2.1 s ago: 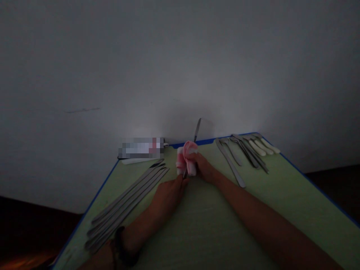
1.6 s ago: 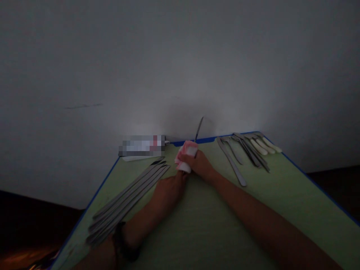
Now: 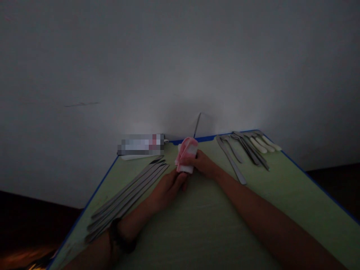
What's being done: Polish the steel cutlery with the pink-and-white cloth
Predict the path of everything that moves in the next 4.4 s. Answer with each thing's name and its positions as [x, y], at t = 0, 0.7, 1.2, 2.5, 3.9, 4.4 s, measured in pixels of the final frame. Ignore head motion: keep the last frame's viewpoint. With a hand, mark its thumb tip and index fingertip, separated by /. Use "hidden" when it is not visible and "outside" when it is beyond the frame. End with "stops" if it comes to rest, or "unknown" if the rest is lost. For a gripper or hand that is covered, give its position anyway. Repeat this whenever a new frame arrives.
steel table knife: [191, 146] [191, 146] [192, 146] [190, 145] [187, 174] [186, 183]
left hand: [186, 174]/[185, 186] [187, 175]/[184, 186] [186, 175]/[181, 189] [189, 178]/[186, 187] [190, 185]/[183, 194] [190, 182]/[184, 191]
right hand: [181, 162]/[181, 162] [178, 162]/[180, 161] [177, 171]/[178, 166] [179, 159]/[180, 161] [182, 153]/[183, 159] [182, 152]/[183, 160]

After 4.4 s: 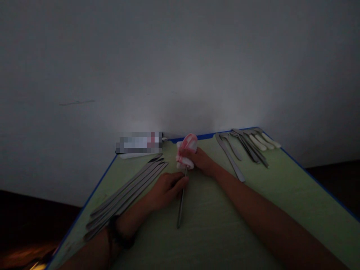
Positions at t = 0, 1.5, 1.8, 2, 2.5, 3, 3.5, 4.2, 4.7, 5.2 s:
steel table knife: [184, 181] [180, 197] [180, 197] [175, 195] [172, 196] [174, 196] [175, 198] [176, 200] [174, 197] [174, 198]
left hand: [188, 180]/[182, 189] [187, 181]/[180, 189] [187, 179]/[182, 186] [184, 175]/[184, 181] [181, 171]/[182, 183] [183, 172]/[181, 185] [184, 174]/[181, 188] [183, 173]/[183, 185] [181, 170]/[183, 179] [181, 170]/[183, 180]
right hand: [180, 150]/[182, 159] [181, 149]/[180, 157] [178, 153]/[177, 158] [176, 157]/[176, 159] [175, 157]/[175, 160] [177, 153]/[178, 159] [179, 151]/[179, 158] [178, 153]/[178, 159] [183, 150]/[182, 158] [181, 154]/[181, 158]

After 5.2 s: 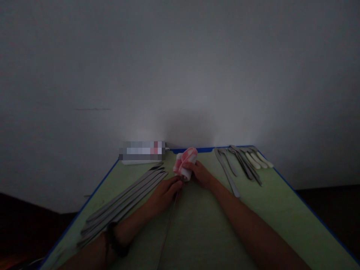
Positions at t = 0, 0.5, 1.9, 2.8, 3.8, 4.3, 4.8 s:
right hand: [183, 165]/[182, 169] [182, 167]/[183, 170] [189, 159]/[184, 166] [183, 166]/[180, 170] [181, 168]/[178, 169] stops

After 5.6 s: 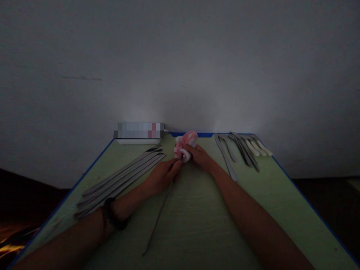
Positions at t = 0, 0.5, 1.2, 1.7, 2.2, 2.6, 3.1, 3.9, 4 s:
pink-and-white cloth: [185, 146] [184, 147] [191, 141] [196, 139] [188, 144] [195, 141] [197, 139] [199, 138] [198, 137]
steel table knife: [168, 190] [169, 190] [168, 190] [169, 186] [170, 184] [178, 179] [175, 178] [178, 165] [176, 162]
left hand: [182, 162]/[179, 176] [182, 163]/[178, 177] [184, 164]/[179, 177] [183, 161]/[177, 169] [181, 159]/[179, 167] [184, 174]/[187, 159] [181, 168]/[184, 156] [184, 164]/[181, 168] [181, 160]/[179, 164]
right hand: [183, 146]/[178, 148] [180, 152]/[177, 151] [189, 141]/[187, 142] [197, 138]/[194, 139] [184, 146]/[183, 150] [193, 139]/[191, 140] unknown

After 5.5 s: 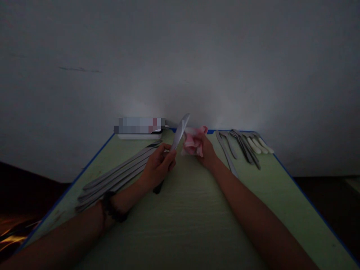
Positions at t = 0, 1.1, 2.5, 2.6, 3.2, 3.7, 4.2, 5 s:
pink-and-white cloth: [195, 142] [186, 145] [183, 147] [186, 144] [188, 143] [199, 141] [200, 140] [186, 147]
steel table knife: [174, 149] [174, 150] [181, 152] [183, 152] [188, 146] [194, 152] [195, 152] [186, 142]
left hand: [175, 152]/[174, 155] [177, 151]/[177, 152] [184, 161]/[181, 168] [183, 165]/[184, 165] [182, 163]/[184, 167] [187, 174]/[180, 181] [188, 194]/[189, 180] [183, 167]/[185, 168]
right hand: [195, 134]/[192, 134] [196, 133]/[190, 137] [188, 140]/[188, 140] [193, 135]/[192, 136] [193, 133]/[185, 135] [204, 128]/[201, 131] [205, 128]/[201, 131] [188, 138]/[179, 141]

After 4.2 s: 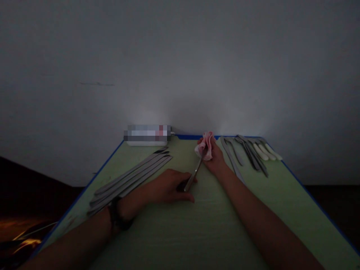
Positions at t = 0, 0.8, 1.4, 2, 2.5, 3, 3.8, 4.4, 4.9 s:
pink-and-white cloth: [205, 146] [192, 153] [191, 154] [198, 147] [197, 147] [190, 154] [205, 145] [190, 151] [197, 150]
steel table knife: [201, 158] [192, 148] [192, 147] [197, 149] [195, 151] [198, 139] [200, 158] [191, 147] [195, 155]
left hand: [195, 202]/[196, 187] [190, 174]/[191, 175] [188, 176]/[191, 177] [187, 177]/[184, 183] [188, 175]/[183, 184] [185, 163]/[190, 178] [191, 186]/[179, 196] [190, 170]/[184, 182] [192, 183]/[180, 193]
right hand: [210, 134]/[206, 137] [194, 144]/[186, 148] [193, 145]/[184, 148] [203, 137]/[195, 140] [203, 135]/[193, 139] [194, 148]/[185, 149] [212, 131]/[206, 134] [194, 142]/[191, 152] [201, 141]/[194, 147]

